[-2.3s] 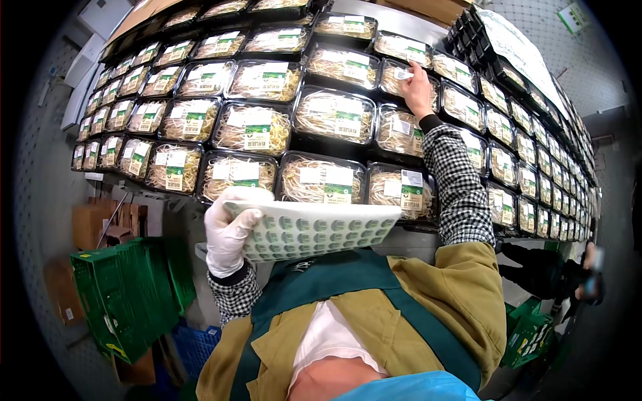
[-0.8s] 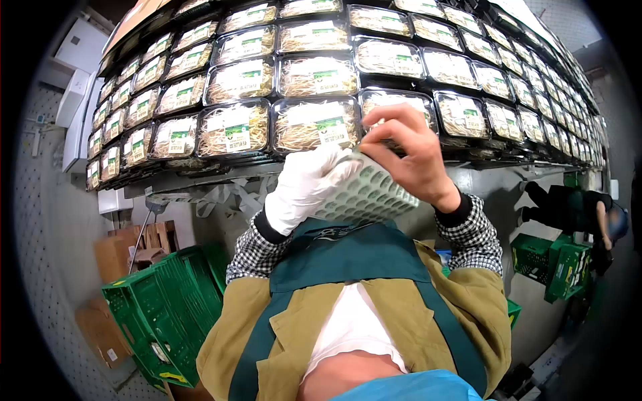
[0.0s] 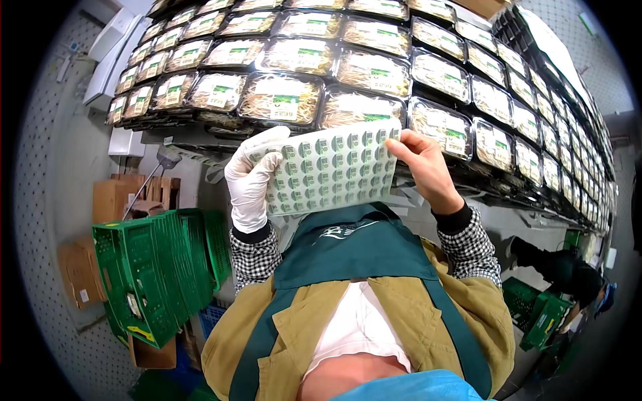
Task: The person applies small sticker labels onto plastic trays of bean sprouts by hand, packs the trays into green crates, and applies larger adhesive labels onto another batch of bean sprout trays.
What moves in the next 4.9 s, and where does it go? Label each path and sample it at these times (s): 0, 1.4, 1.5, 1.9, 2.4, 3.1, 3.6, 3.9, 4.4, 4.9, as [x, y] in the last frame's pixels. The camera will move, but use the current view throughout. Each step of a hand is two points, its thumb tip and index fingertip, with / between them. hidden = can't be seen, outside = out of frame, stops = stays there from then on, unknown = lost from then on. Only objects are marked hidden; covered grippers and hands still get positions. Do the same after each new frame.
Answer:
sheet of small green stickers: [331, 168] [336, 167] [343, 168] [337, 155] [336, 147] [307, 126] [244, 187] [234, 181] [228, 162] [240, 130]
left hand: [279, 153]/[275, 135] [273, 136]/[275, 134] [279, 133]/[281, 131] [263, 131]/[269, 129] [259, 138]/[263, 139] [257, 115]/[258, 114] [206, 148]/[210, 149] [189, 148]/[195, 150] [184, 138]/[192, 138] [202, 116]/[207, 102]
right hand: [390, 148]/[384, 145] [442, 73]/[447, 60] [439, 73]/[452, 60] [441, 42]/[452, 37] [434, 7]/[437, 10] [327, 81]/[309, 63] [274, 144]/[261, 129] [352, 112]/[356, 86] [365, 67]/[373, 47] [376, 29]/[384, 24]

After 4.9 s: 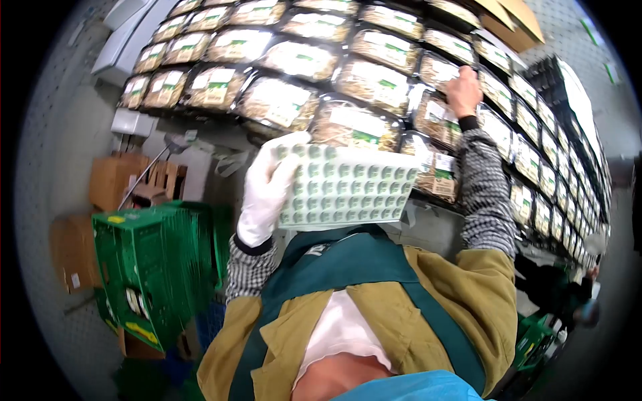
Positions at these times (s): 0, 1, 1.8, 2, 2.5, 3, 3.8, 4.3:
sheet of small green stickers: [346, 187] [362, 191] [302, 189] [293, 172] [247, 179] [237, 229] [168, 223] [171, 247]
left hand: [296, 157]/[299, 137] [310, 172]/[300, 156] [242, 194]/[241, 178] [243, 163]/[244, 146] [229, 155]/[235, 145] [231, 216]/[238, 190] [143, 224]/[136, 213] [137, 251]/[137, 247]
right hand: [453, 75]/[461, 72] [450, 39]/[458, 27] [394, 19]/[400, 18] [376, 38]/[380, 40] [217, 140]/[223, 128] [363, 81]/[371, 83] [201, 193]/[204, 184] [194, 210]/[196, 188]

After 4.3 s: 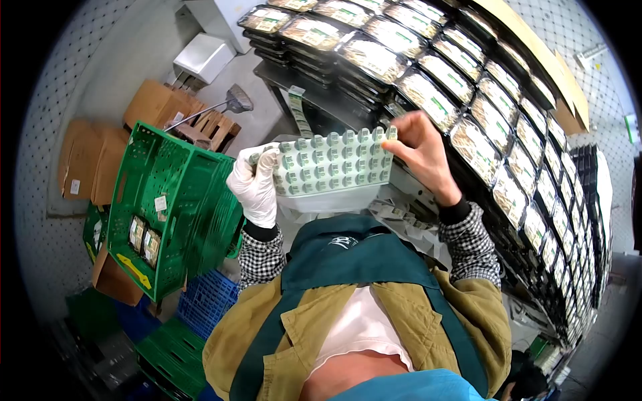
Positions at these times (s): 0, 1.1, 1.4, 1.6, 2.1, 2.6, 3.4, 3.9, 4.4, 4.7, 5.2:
sheet of small green stickers: [331, 165] [339, 145] [324, 131] [332, 123] [331, 108] [344, 107] [354, 88] [351, 67] [310, 69] [283, 70] [270, 59]
left hand: [274, 150]/[270, 148] [293, 114]/[293, 113] [283, 105]/[283, 104] [291, 96]/[291, 95] [302, 82]/[302, 83] [301, 79]/[300, 81] [309, 71]/[309, 73] [313, 54]/[316, 57] [281, 42]/[286, 50] [268, 52]/[273, 50] [249, 48]/[250, 48]
right hand: [385, 142]/[392, 125] [427, 94]/[445, 89] [446, 82]/[455, 83] [442, 67]/[448, 72] [348, 88]/[341, 76] [455, 46]/[466, 41] [430, 8]/[431, 10] outside [299, 45]/[295, 39] [408, 12]/[421, 7] [394, 23]/[405, 21]

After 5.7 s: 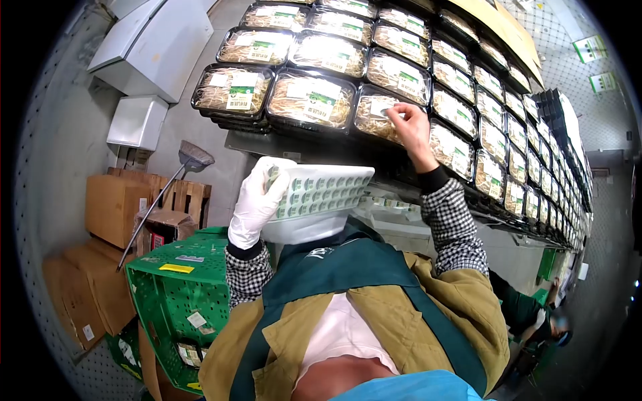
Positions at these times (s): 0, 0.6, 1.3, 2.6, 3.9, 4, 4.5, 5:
sheet of small green stickers: [316, 194] [312, 219] [233, 202] [265, 184] [264, 154] [266, 156] [230, 152] [208, 153]
left hand: [286, 176]/[288, 166] [289, 195]/[288, 190] [194, 202]/[182, 186] [209, 182]/[207, 183] [216, 168]/[213, 170] [217, 169]/[214, 171] [178, 158]/[177, 162] [164, 169]/[164, 172]
right hand: [389, 111]/[393, 116] [294, 176]/[298, 168] [310, 126]/[312, 132] [316, 49]/[326, 31] [277, 80]/[258, 75] [265, 128]/[240, 116] outside outside

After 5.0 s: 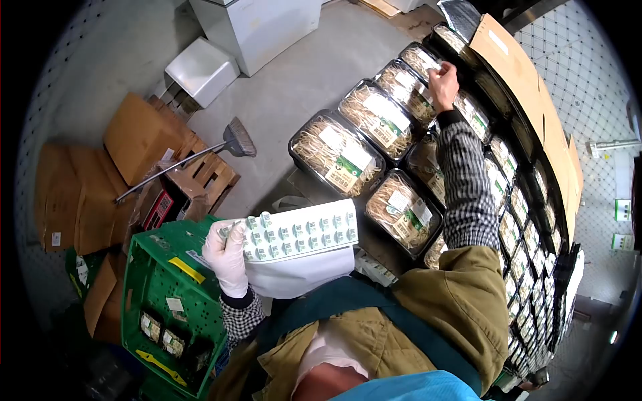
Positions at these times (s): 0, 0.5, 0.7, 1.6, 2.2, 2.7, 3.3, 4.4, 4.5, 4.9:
sheet of small green stickers: [299, 237] [297, 241] [294, 243] [264, 254] [452, 148] [546, 127] hidden hidden hidden hidden
plastic tray of bean sprouts: [336, 153] [336, 153] [336, 153] [336, 153] [336, 153] [341, 157] [314, 288] [181, 330] [180, 318] [179, 323]
plastic tray of bean sprouts: [376, 117] [376, 117] [376, 117] [376, 117] [376, 117] [380, 117] [322, 212] [151, 318] [155, 307] [155, 304]
plastic tray of bean sprouts: [405, 88] [405, 88] [405, 88] [405, 88] [405, 88] [405, 88] [405, 88] [361, 97] [321, 139] [194, 282]
plastic tray of bean sprouts: [420, 61] [420, 61] [420, 61] [420, 61] [420, 61] [420, 61] [420, 61] [335, 44] [263, 90] [161, 271]
left hand: [240, 224]/[239, 224] [238, 219]/[235, 217] [241, 218]/[240, 217] [234, 235]/[233, 230] [322, 163]/[307, 118] [345, 108]/[331, 107] [296, 253]/[277, 252] [154, 338]/[156, 339] [154, 327]/[157, 329] [190, 365]/[179, 355]
right hand: [434, 69]/[444, 63] [395, 94]/[401, 101] [368, 112]/[380, 115] [325, 151]/[333, 152] [489, 164]/[481, 159] [554, 142]/[546, 144] [439, 78]/[443, 80] [373, 52]/[385, 45] [313, 91]/[326, 69] [157, 279]/[155, 269]

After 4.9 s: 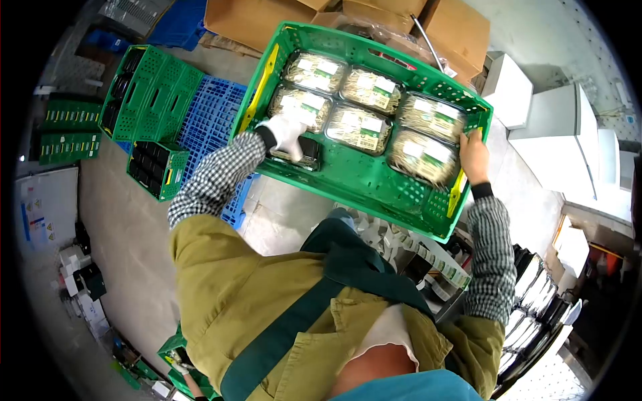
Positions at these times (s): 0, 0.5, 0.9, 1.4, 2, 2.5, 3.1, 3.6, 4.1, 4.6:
plastic tray of bean sprouts: hidden hidden [534, 283] [495, 333] [444, 266] [283, 201] [360, 163] [350, 167] stops
plastic tray of bean sprouts: hidden hidden [546, 307] [520, 346] [506, 257] [290, 154] [337, 181] [312, 93] [326, 72] [315, 73]
plastic tray of bean sprouts: hidden hidden hidden hidden [540, 322] [433, 233] [472, 245] [413, 145] hidden hidden
plastic tray of bean sprouts: hidden hidden hidden hidden [565, 317] [431, 183] [404, 191] [404, 191] [404, 191] hidden
left hand: [298, 147]/[304, 125] [326, 119]/[320, 109] [519, 310]/[527, 306] [529, 313]/[535, 303] [471, 237]/[469, 226] [250, 159]/[246, 157] [348, 159]/[334, 148] [311, 46]/[305, 51] [343, 78]/[347, 60] [495, 357]/[505, 350]
right hand: [464, 137]/[471, 135] [488, 257]/[496, 250] [516, 355]/[515, 355] [535, 329]/[534, 331] [562, 330]/[564, 326] [468, 209]/[461, 216] [512, 218]/[504, 234] [454, 110]/[446, 123] [482, 255]/[484, 249] [490, 382]/[487, 381]

